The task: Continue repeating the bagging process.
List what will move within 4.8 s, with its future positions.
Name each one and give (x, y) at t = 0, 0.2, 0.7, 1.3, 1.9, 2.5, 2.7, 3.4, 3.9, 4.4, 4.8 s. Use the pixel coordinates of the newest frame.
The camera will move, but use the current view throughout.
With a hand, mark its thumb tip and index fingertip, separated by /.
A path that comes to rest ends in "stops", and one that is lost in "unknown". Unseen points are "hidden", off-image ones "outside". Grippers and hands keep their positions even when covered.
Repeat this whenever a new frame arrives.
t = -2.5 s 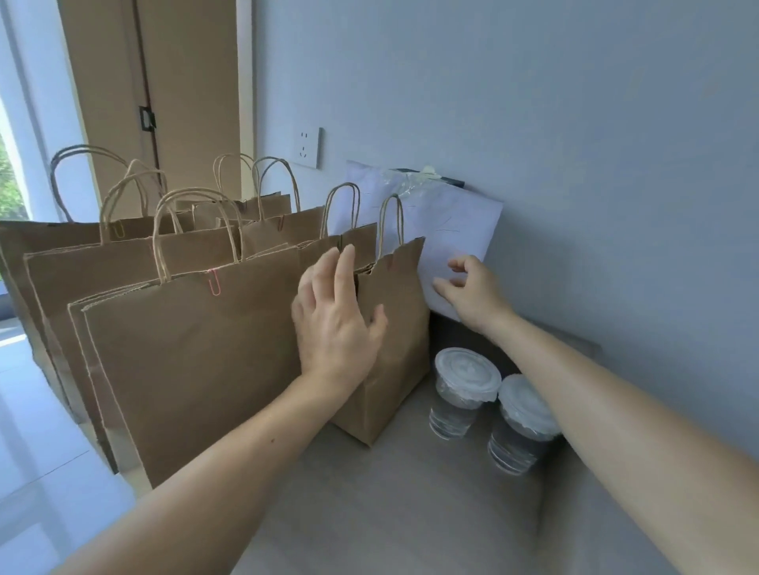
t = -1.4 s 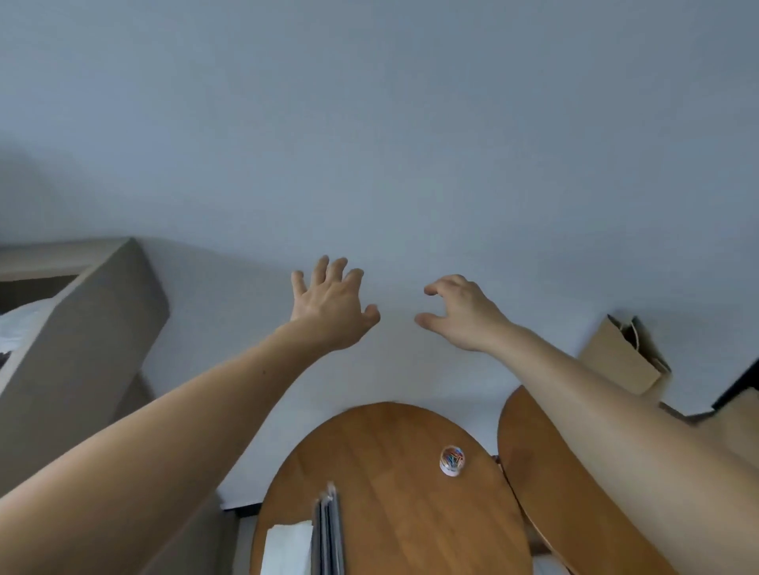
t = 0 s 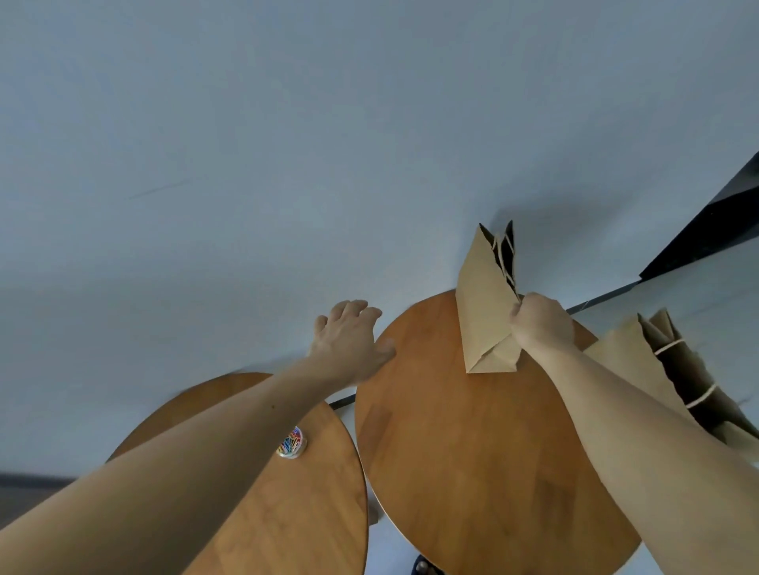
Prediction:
brown paper bag with handles: (489, 302) (479, 318) (188, 484) outside outside outside outside outside stops
left hand: (389, 336)/(377, 306) (389, 338)/(377, 307) (226, 413)/(218, 373) outside/(86, 548) outside outside outside/(109, 557) outside outside outside outside
right hand: (520, 306)/(523, 322) (504, 318)/(507, 335) (286, 441)/(302, 454) outside (161, 571)/(177, 558) (168, 563)/(194, 523) outside/(180, 516) outside outside outside outside

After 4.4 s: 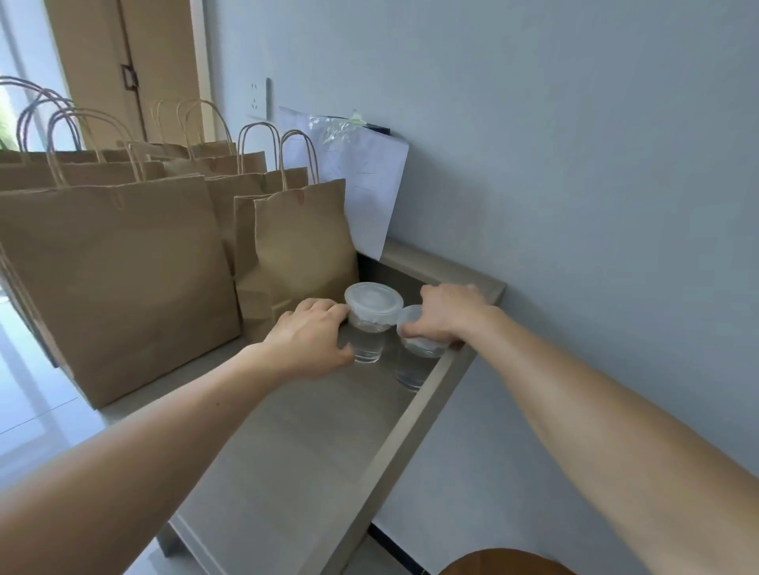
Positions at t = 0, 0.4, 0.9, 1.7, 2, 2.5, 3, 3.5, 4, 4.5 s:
clear lidded plastic cup: (419, 350) (416, 347) (503, 261) outside outside outside outside outside outside outside
left hand: (351, 346)/(349, 307) (343, 342)/(342, 301) (409, 308)/(404, 260) outside/(663, 537) outside outside outside outside outside outside
right hand: (401, 330)/(432, 316) (388, 343)/(411, 308) (488, 237)/(528, 194) outside outside outside outside outside outside outside

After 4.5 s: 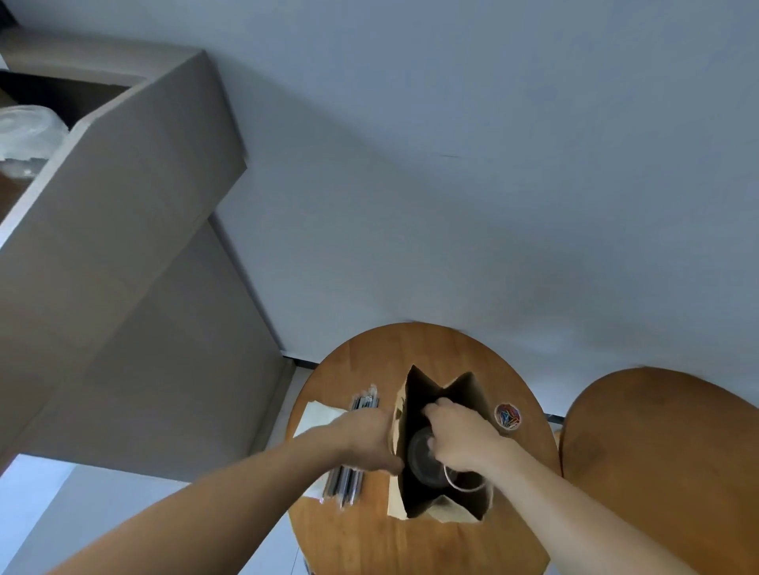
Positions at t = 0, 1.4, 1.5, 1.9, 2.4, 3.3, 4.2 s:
white paper napkin: hidden (313, 445) (313, 446) (314, 443) (313, 443) (312, 417) (314, 437)
left hand: (406, 468)/(399, 425) (286, 424)/(287, 409) (288, 426)/(288, 411) (287, 424)/(289, 410) (287, 429)/(288, 413) (311, 416)/(302, 396) (308, 425)/(312, 428)
right hand: (428, 437)/(418, 417) (335, 425)/(340, 436) (342, 426)/(341, 438) (331, 418)/(342, 426) (329, 413)/(341, 423) (323, 408)/(321, 406) (361, 448)/(362, 461)

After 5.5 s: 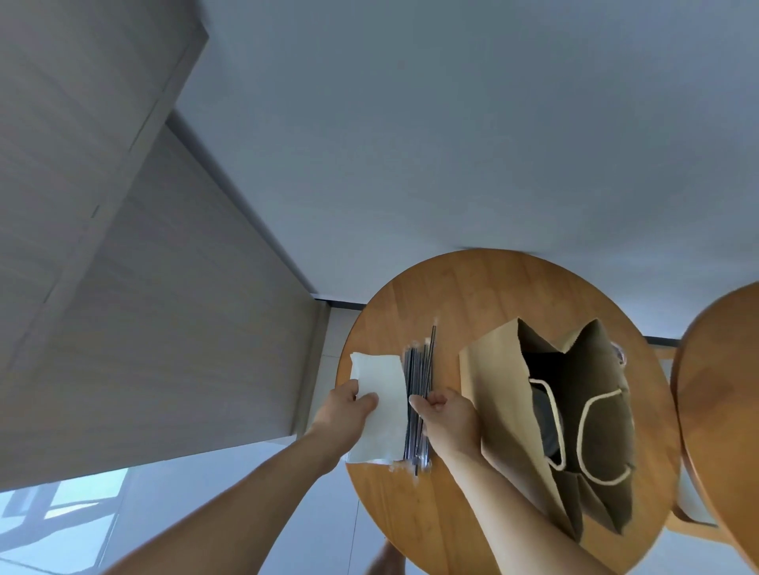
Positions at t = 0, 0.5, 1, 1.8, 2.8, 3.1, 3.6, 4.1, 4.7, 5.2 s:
brown paper bag with handles: (548, 421) (548, 421) (548, 421) (540, 421) (558, 420) (556, 423) (551, 425) (536, 410) (546, 402) (557, 414)
white paper napkin: (378, 405) (422, 350) (613, 275) (627, 273) (525, 417) (527, 424) (563, 432) hidden hidden hidden
wrapped black straw: (427, 391) (436, 375) (637, 274) (634, 278) (536, 420) (529, 419) (560, 435) hidden hidden hidden
left hand: (371, 392)/(375, 393) (435, 351)/(434, 352) (586, 269)/(586, 253) (560, 506)/(497, 416) (490, 416)/(494, 441) (492, 417)/(500, 442) (517, 398)/(524, 424) (576, 417)/(575, 431) (633, 508)/(591, 464) (558, 425)/(553, 444)
right hand: (412, 397)/(420, 409) (427, 385)/(429, 399) (601, 309)/(579, 263) (605, 274)/(605, 271) (538, 411)/(525, 413) (522, 420)/(535, 405) (629, 336)/(640, 310) (645, 372)/(594, 393) (608, 430)/(583, 411) (628, 416)/(614, 366)

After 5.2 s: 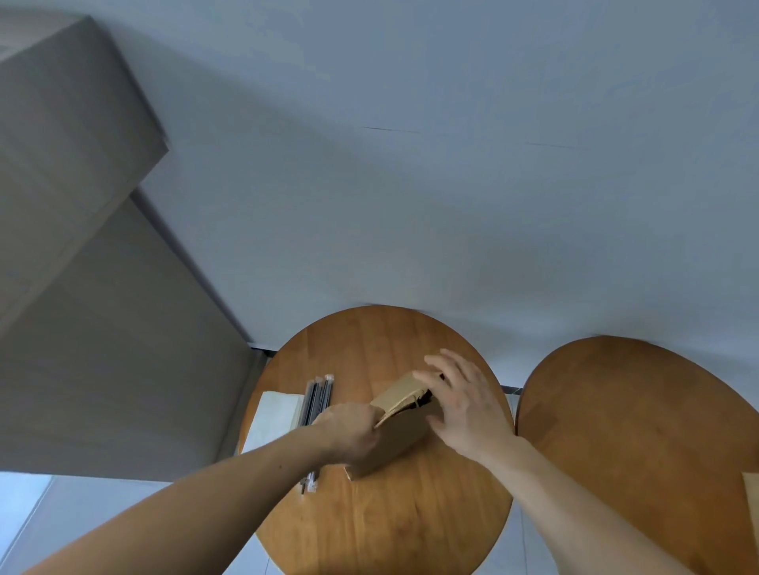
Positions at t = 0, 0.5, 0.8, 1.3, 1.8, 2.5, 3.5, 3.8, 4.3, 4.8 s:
brown paper bag with handles: (397, 424) (413, 433) (419, 427) (417, 421) (420, 420) (419, 424) (404, 435) stops
left hand: (379, 422)/(373, 436) (391, 407)/(391, 404) (394, 395)/(388, 411) (391, 385)/(382, 395) (389, 386)/(375, 399) (387, 391)/(371, 405) (385, 395)/(378, 401) (387, 394)/(382, 400) stops
right hand: (429, 417)/(419, 381) (434, 413)/(446, 423) (462, 378)/(459, 399) (473, 397)/(473, 404) (467, 390)/(463, 397) (472, 389)/(464, 396) (419, 398)/(413, 391) (415, 404)/(407, 397) (410, 392)/(404, 390) (404, 401)/(399, 396)

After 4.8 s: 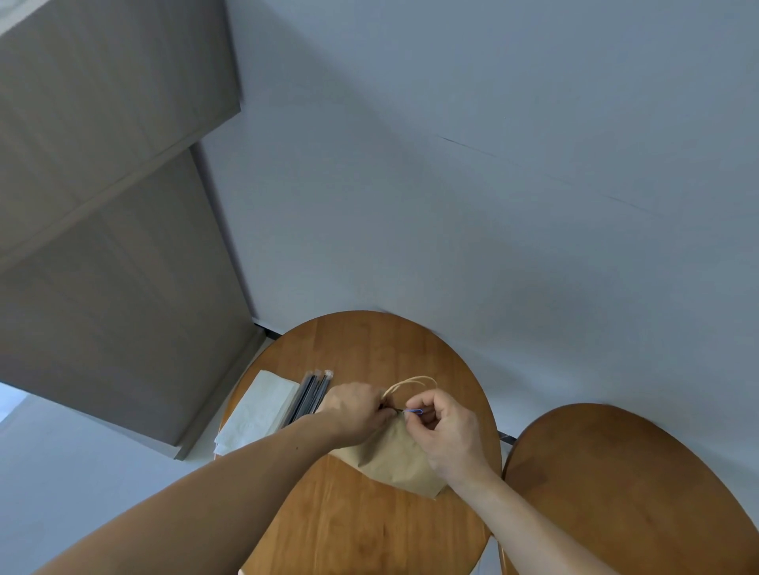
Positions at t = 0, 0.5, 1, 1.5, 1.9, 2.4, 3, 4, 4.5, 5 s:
brown paper bag with handles: (394, 454) (391, 454) (397, 455) (396, 452) (395, 450) (397, 450) (395, 450) (400, 433) (374, 332) outside
purple paper clip: (416, 411) (407, 414) (408, 415) (408, 411) (408, 409) (405, 414) (402, 421) (410, 392) (380, 245) hidden
left hand: (391, 404)/(384, 406) (391, 405)/(384, 408) (395, 408)/(391, 411) (398, 404)/(391, 414) (398, 403)/(382, 417) (397, 405)/(383, 421) (396, 411)/(382, 418) (358, 403)/(353, 416) (302, 284)/(305, 288) unknown
right hand: (409, 418)/(406, 412) (409, 417)/(404, 413) (412, 404)/(408, 396) (408, 398)/(407, 392) (415, 396)/(411, 396) (416, 398)/(410, 394) (404, 411)/(400, 392) (450, 419)/(453, 430) (459, 293)/(460, 301) outside

